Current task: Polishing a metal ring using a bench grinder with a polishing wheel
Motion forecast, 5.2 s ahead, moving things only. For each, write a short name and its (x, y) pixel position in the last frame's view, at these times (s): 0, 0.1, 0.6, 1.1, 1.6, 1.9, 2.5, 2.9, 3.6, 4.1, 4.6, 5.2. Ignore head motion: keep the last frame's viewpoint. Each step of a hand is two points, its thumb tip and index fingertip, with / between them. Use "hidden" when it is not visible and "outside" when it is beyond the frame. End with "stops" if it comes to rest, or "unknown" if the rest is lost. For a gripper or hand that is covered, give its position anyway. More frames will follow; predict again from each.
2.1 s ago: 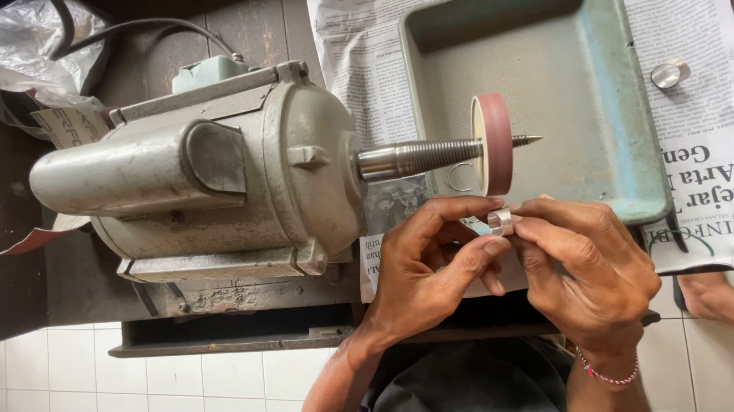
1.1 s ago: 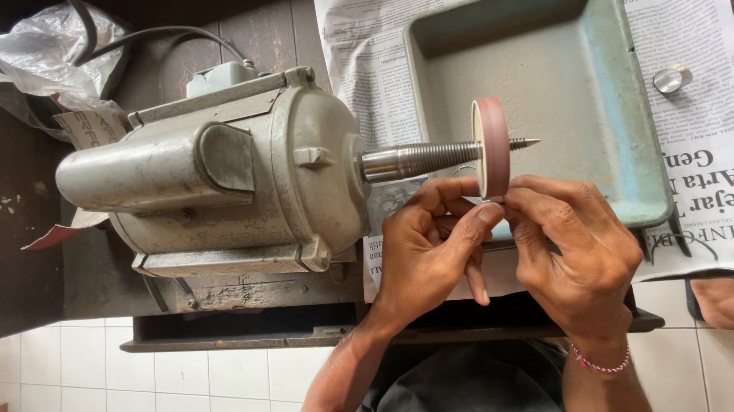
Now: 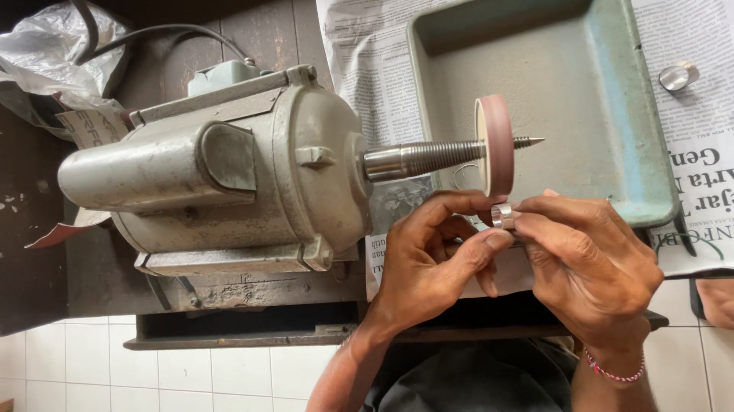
wide silver ring: (502, 215) (503, 216) (498, 202) (498, 200) (499, 198) (496, 214) (498, 225) (506, 228) (512, 218) (498, 203) stops
green square tray: (541, 116) (541, 116) (541, 116) (541, 116) (541, 116) (552, 109) (548, 116) (518, 132) (521, 129) (526, 123) stops
left hand: (505, 239)/(496, 209) (506, 241)/(500, 209) (501, 214)/(491, 191) (495, 206)/(486, 189) (492, 200)/(487, 193) (500, 230)/(493, 210) (477, 243)/(471, 225) (494, 259)/(488, 225) (514, 244)/(515, 210) (499, 221)/(492, 197) (493, 207)/(490, 191) (500, 228)/(491, 208)
right hand: (532, 228)/(514, 218) (531, 222)/(517, 221) (522, 195)/(507, 198) (516, 194)/(504, 192) (516, 191)/(501, 190) (516, 221)/(512, 213) (513, 238)/(510, 227) (523, 242)/(521, 231) (540, 226)/(530, 222) (520, 204)/(509, 202) (515, 198)/(510, 201) (522, 214)/(511, 210)

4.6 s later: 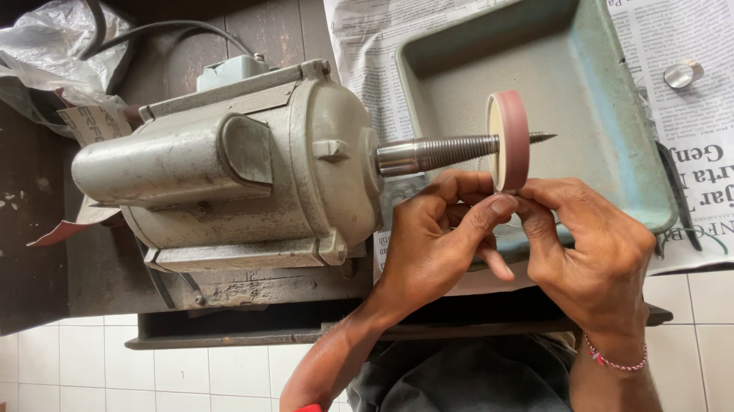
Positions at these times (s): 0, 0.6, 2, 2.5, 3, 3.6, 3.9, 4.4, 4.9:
wide silver ring: (509, 195) (511, 200) (510, 193) (516, 198) (522, 213) (512, 196) stops
left hand: (507, 202)/(502, 186) (515, 222)/(505, 203) (508, 196)/(507, 188) (520, 216)/(512, 199) (521, 235)/(519, 202) (514, 211)/(506, 186) (508, 202)/(504, 182) (508, 196)/(503, 184) (511, 204)/(504, 194)
right hand: (528, 193)/(522, 196) (535, 208)/(525, 204) (528, 185)/(519, 183) (542, 196)/(532, 202) (551, 218)/(537, 217) (534, 192)/(519, 190) (529, 185)/(514, 189) (526, 185)/(520, 188) (529, 194)/(522, 194)

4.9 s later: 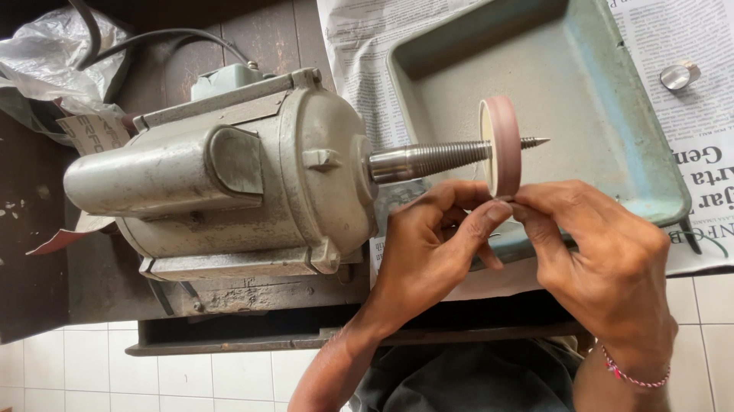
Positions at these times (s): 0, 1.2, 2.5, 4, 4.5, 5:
wide silver ring: (506, 199) (503, 198) (514, 214) (505, 201) stops
left hand: (503, 209)/(496, 199) (500, 211)/(495, 188) (515, 239)/(507, 205) (499, 217)/(491, 193) stops
right hand: (522, 199)/(514, 199) (522, 195)/(509, 191) (540, 215)/(528, 213) (520, 194)/(515, 194) (519, 191)/(516, 202) (524, 195)/(509, 196)

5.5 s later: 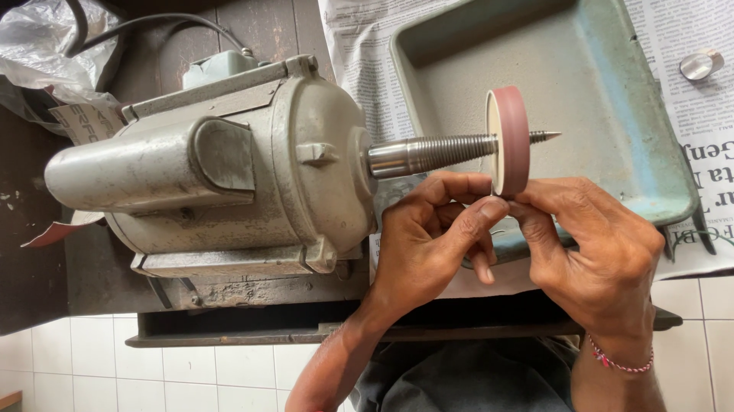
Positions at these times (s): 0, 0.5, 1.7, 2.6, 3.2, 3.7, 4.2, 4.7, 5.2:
wide silver ring: (506, 198) (511, 214) (509, 199) (506, 220) (504, 209) (499, 195) (507, 196) (510, 196) (504, 201)
left hand: (497, 206)/(496, 186) (507, 241)/(501, 205) (501, 208)/(500, 193) (503, 244)/(498, 206) (505, 236)/(494, 197) (502, 212)/(495, 185) (506, 202)/(495, 182) (506, 203)/(498, 185) (506, 216)/(497, 190)
right hand: (525, 189)/(510, 193) (531, 215)/(524, 215) (533, 196)/(520, 197) (525, 223)/(518, 216) (523, 207)/(512, 208) (520, 194)/(518, 199) (526, 183)/(514, 189) (531, 188)/(514, 192) (539, 198)/(514, 200)

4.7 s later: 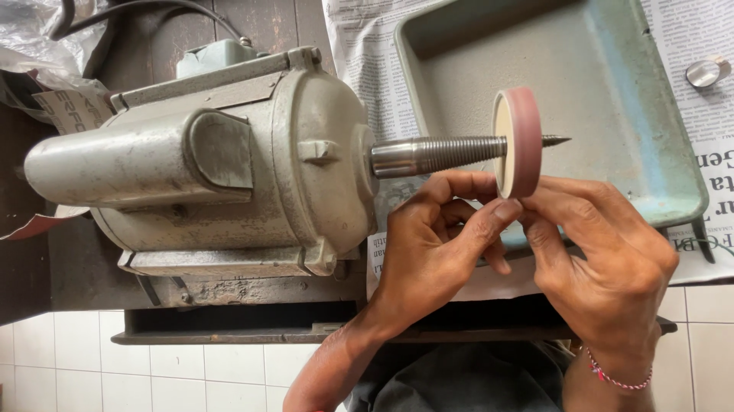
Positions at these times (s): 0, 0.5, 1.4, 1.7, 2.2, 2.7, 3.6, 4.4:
wide silver ring: (515, 199) (509, 205) (511, 202) (515, 207) (507, 200) (511, 199) (523, 215) (508, 199)
left hand: (512, 207)/(502, 188) (511, 220)/(502, 193) (518, 215)/(498, 188) (517, 232)/(499, 195) (515, 211)/(502, 186) (515, 212)/(505, 187) (524, 241)/(509, 207) (515, 215)/(501, 189)
right hand: (536, 192)/(519, 196) (544, 202)/(519, 204) (537, 192)/(524, 193) (539, 204)/(528, 207) (533, 187)/(519, 191) (533, 187)/(522, 193) (553, 215)/(541, 219) (535, 192)/(522, 193)

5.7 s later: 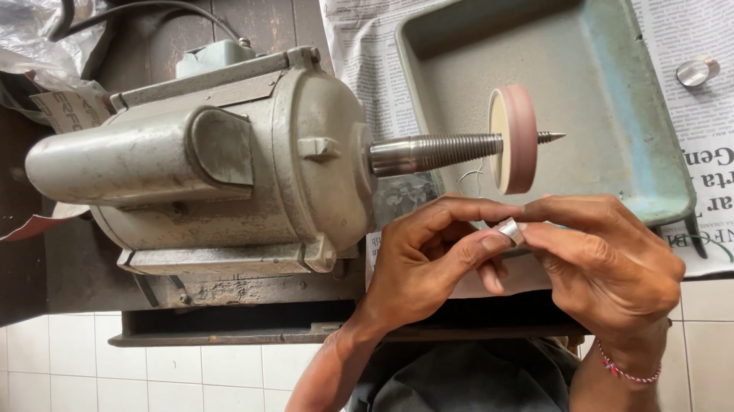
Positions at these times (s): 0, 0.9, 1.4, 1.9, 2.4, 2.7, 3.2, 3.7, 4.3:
wide silver ring: (509, 232) (507, 222) (501, 206) (505, 206) (508, 201) stops
left hand: (504, 240)/(514, 213) (503, 249)/(492, 209) (492, 221)/(485, 201) (489, 213)/(503, 210) (493, 201)/(502, 187) (494, 201)/(501, 190) (491, 200)/(499, 187) (492, 201)/(501, 196) (494, 202)/(501, 199)
right hand: (538, 226)/(523, 236) (524, 217)/(522, 212) (519, 207)/(514, 205) (518, 210)/(519, 215) (523, 196)/(517, 196) (522, 194)/(519, 197) (523, 193)/(515, 196) (525, 195)/(518, 201) (530, 197)/(521, 203)

